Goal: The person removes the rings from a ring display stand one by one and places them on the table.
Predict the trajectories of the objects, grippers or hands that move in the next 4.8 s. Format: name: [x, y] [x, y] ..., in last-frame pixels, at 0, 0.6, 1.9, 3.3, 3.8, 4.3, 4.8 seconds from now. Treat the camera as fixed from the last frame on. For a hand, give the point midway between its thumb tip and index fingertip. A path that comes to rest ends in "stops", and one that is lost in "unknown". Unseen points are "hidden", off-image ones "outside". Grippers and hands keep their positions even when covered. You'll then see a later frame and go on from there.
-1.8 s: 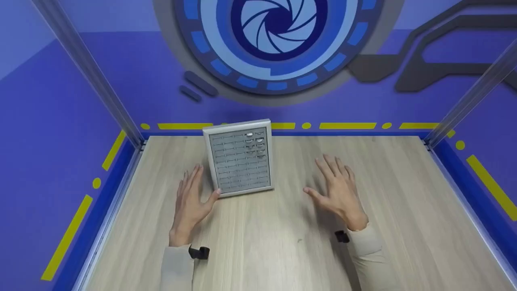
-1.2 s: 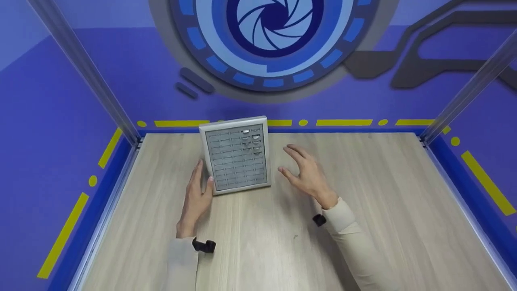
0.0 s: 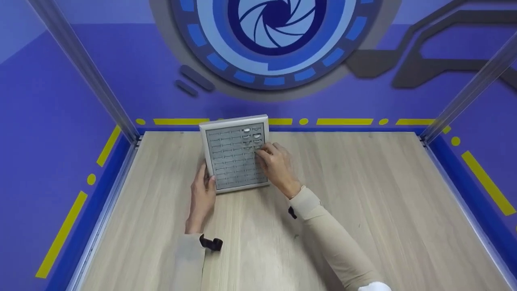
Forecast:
thin silver ring: hidden hidden [271, 155] [290, 168] [290, 171] [290, 175] [290, 176]
right hand: [260, 156] [261, 155] [275, 159] [293, 174] [293, 177] stops

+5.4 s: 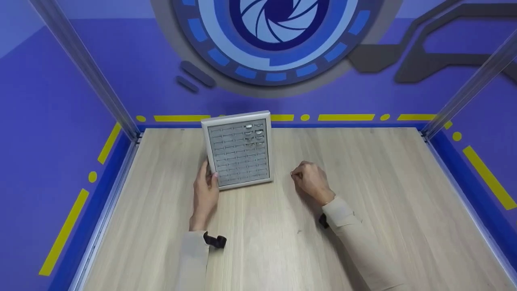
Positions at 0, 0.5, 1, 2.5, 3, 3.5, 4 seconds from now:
thin gold ring: [259, 143] [259, 143] [259, 143] [259, 143] [260, 144] [265, 144] [275, 147]
right hand: [296, 177] [290, 166] [275, 153] [264, 147] [266, 147] [271, 148] [280, 152]

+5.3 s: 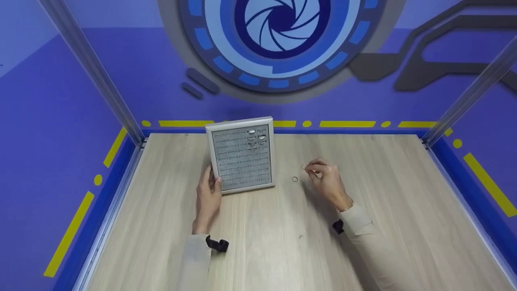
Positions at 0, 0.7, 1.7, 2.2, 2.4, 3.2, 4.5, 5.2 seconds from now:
right hand: [308, 173] [311, 179] [308, 183] [309, 184] [310, 183] [303, 171] [266, 147] [265, 146]

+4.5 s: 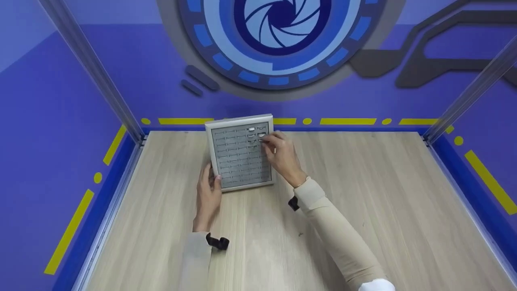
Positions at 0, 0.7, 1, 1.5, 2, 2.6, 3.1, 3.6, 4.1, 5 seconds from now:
slim silver ring: [262, 140] [261, 140] [261, 140] [261, 140] [265, 141] [277, 145] [286, 149] [296, 152] [304, 157] [314, 162]
right hand: [266, 145] [265, 144] [265, 143] [266, 144] [270, 146] [280, 149] [290, 153] [298, 158] [307, 163] [318, 169]

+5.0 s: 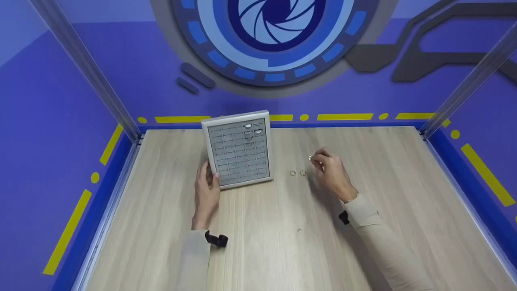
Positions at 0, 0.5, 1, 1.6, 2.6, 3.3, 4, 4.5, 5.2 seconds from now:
slim silver ring: [311, 158] [314, 162] [313, 165] [312, 169] [312, 172] [312, 173] hidden hidden hidden
right hand: [316, 165] [318, 168] [316, 171] [314, 174] [315, 175] [316, 177] [312, 167] [298, 155] [276, 140]

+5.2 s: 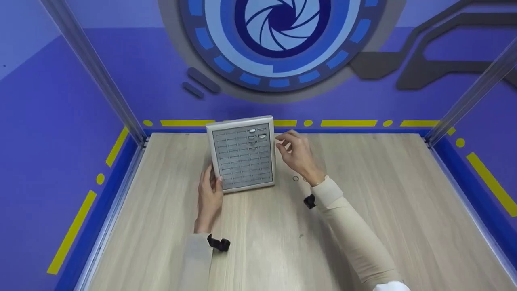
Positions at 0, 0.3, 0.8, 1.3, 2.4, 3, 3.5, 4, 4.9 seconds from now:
wide silver ring: [263, 137] [263, 137] [261, 136] [261, 136] [264, 136] [270, 142] [275, 149] [282, 156] [291, 171]
right hand: [280, 145] [273, 142] [264, 138] [265, 138] [267, 138] [273, 146] [278, 153] [285, 161] [294, 176]

